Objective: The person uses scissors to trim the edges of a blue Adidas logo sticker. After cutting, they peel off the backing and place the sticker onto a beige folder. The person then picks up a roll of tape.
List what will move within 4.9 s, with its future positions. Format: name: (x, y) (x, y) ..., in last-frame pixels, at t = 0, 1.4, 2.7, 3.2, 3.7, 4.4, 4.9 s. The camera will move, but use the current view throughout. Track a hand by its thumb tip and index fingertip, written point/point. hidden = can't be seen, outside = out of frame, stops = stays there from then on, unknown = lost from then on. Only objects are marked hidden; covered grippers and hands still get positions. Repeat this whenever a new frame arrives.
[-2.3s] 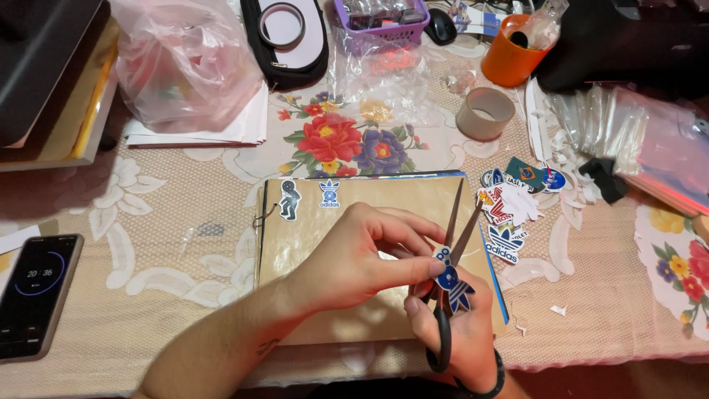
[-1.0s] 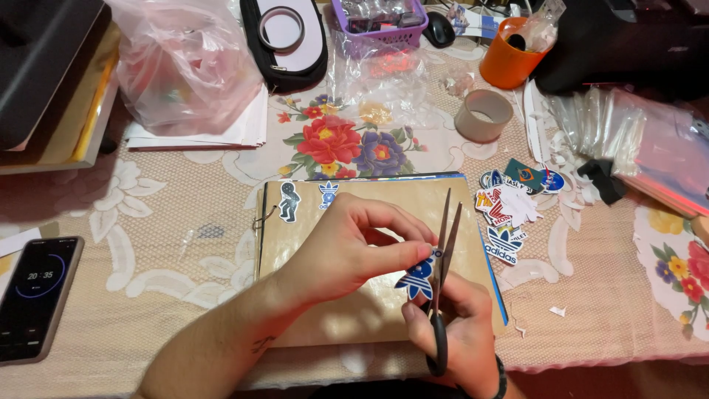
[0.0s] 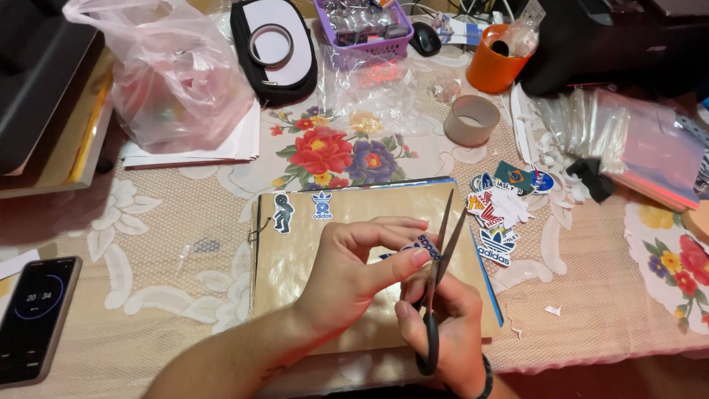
black-handled scissors: (435, 277) (428, 284) (426, 284) (522, 358) (422, 282) stops
blue Adidas logo sticker: (412, 253) (407, 246) (404, 247) (403, 241) (403, 248) (400, 261) (401, 260)
left hand: (424, 258)/(423, 259) (421, 247)/(419, 243) (421, 251)/(418, 242) (420, 248)/(423, 240) (421, 245)/(416, 249) (422, 257)/(407, 265) (422, 258)/(408, 262)
right hand: (399, 302)/(414, 310) (395, 308)/(412, 313) (394, 306)/(410, 314) (476, 348)/(476, 345) (388, 305)/(407, 307) (392, 302)/(407, 311) (394, 304)/(408, 312)

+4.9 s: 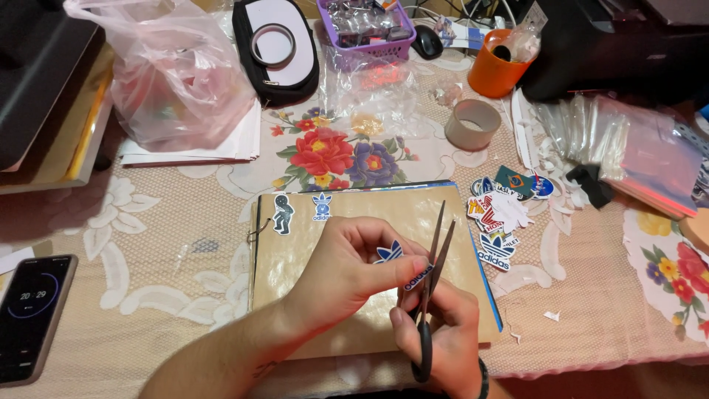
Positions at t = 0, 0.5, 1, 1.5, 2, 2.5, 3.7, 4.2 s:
black-handled scissors: (427, 288) (500, 284) (508, 254) (491, 270) (434, 301) (436, 299) (430, 299) (428, 298)
blue Adidas logo sticker: (403, 265) (404, 267) (449, 245) (446, 252) (443, 255) (445, 260) (447, 265) (446, 267)
left hand: (425, 263)/(410, 267) (427, 268)/(412, 267) (397, 214)/(418, 248) (435, 262)/(429, 264) (428, 267)/(426, 269) (431, 270)/(427, 276) stops
right hand: (395, 309)/(410, 317) (442, 292)/(462, 293) (456, 265)/(475, 272) (435, 273)/(457, 285) (392, 325)/(407, 323) (394, 319)/(408, 322) (392, 321)/(406, 328) (392, 324)/(405, 328)

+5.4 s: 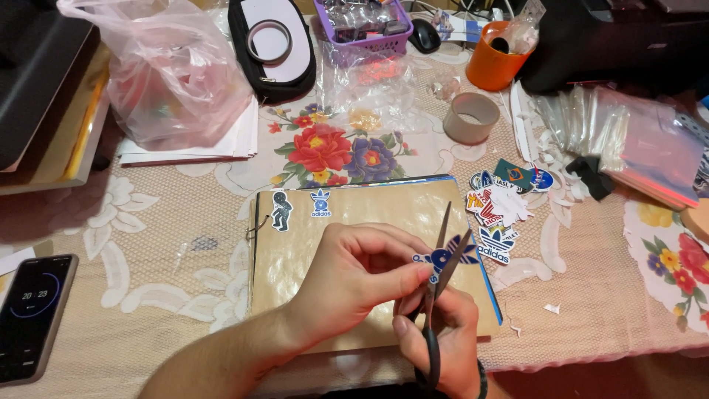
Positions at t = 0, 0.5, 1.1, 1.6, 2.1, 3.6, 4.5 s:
blue Adidas logo sticker: (443, 258) (441, 255) (442, 253) (439, 255) (441, 257) (431, 260) (429, 259)

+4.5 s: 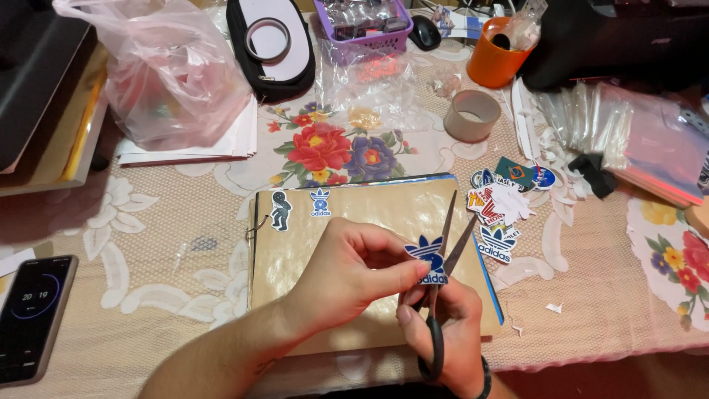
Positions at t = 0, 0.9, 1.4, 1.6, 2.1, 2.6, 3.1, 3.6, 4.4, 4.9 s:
left hand: (429, 269)/(425, 283) (428, 265)/(421, 274) (425, 263)/(415, 273) (427, 267)/(417, 276) (426, 267)/(417, 277) (425, 264)/(415, 269) (425, 262)/(421, 267) (426, 262)/(421, 268) (424, 259)/(423, 266) (427, 266)/(424, 272)

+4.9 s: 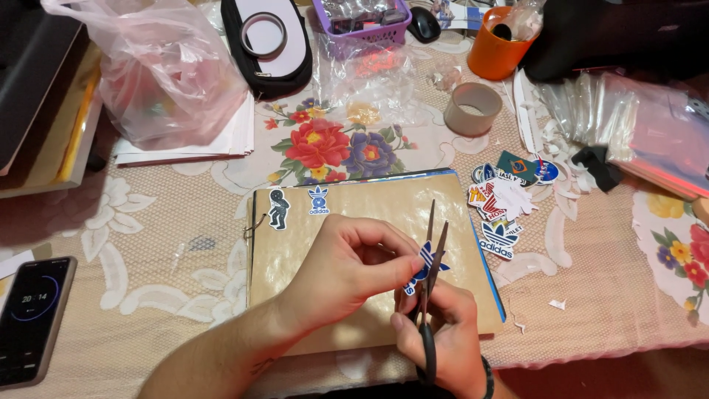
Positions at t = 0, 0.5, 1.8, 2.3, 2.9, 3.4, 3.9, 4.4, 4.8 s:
black-handled scissors: (427, 287) (426, 287) (438, 286) (438, 285) (446, 281) (604, 236) (578, 244) (586, 248) (586, 248)
blue Adidas logo sticker: (425, 267) (426, 267) (435, 277) (438, 278) (446, 274) (426, 248) (384, 255) (330, 231) (296, 206)
left hand: (425, 266)/(423, 272) (425, 269)/(422, 259) (429, 271)/(423, 282) (430, 275)/(424, 286) (433, 274)/(428, 280) (414, 253)/(410, 239) (378, 244)/(378, 248) (319, 225)/(325, 223) (295, 198)/(294, 196)
right hand: (392, 314)/(408, 317) (393, 315)/(409, 318) (398, 311)/(413, 322) (400, 307)/(412, 319) (408, 300)/(417, 319) (565, 266)/(610, 237) (553, 241)/(554, 224) (374, 235)/(375, 239) (374, 248)/(384, 251)

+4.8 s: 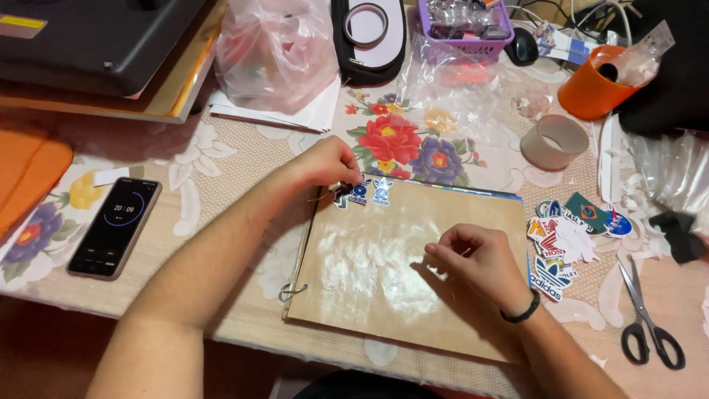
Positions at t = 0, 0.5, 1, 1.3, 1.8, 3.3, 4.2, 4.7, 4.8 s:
blue Adidas logo sticker: (359, 191) (362, 190) (364, 190) (363, 191) (364, 193) (424, 286) (331, 247) (337, 252) (339, 249)
left hand: (360, 183)/(359, 181) (362, 182)/(361, 183) (355, 179)/(356, 178) (358, 201)/(371, 184) (361, 244)/(366, 197) (408, 301)/(417, 312) (332, 247)/(327, 230) (341, 255)/(339, 243) (340, 252)/(335, 242)
right hand: (428, 249)/(436, 254) (381, 221)/(368, 205) (373, 215)/(363, 195) (397, 197)/(384, 178) (444, 312)/(448, 270) (453, 308)/(460, 300) (516, 290)/(526, 276) (627, 322)/(649, 317) (646, 326)/(654, 315)

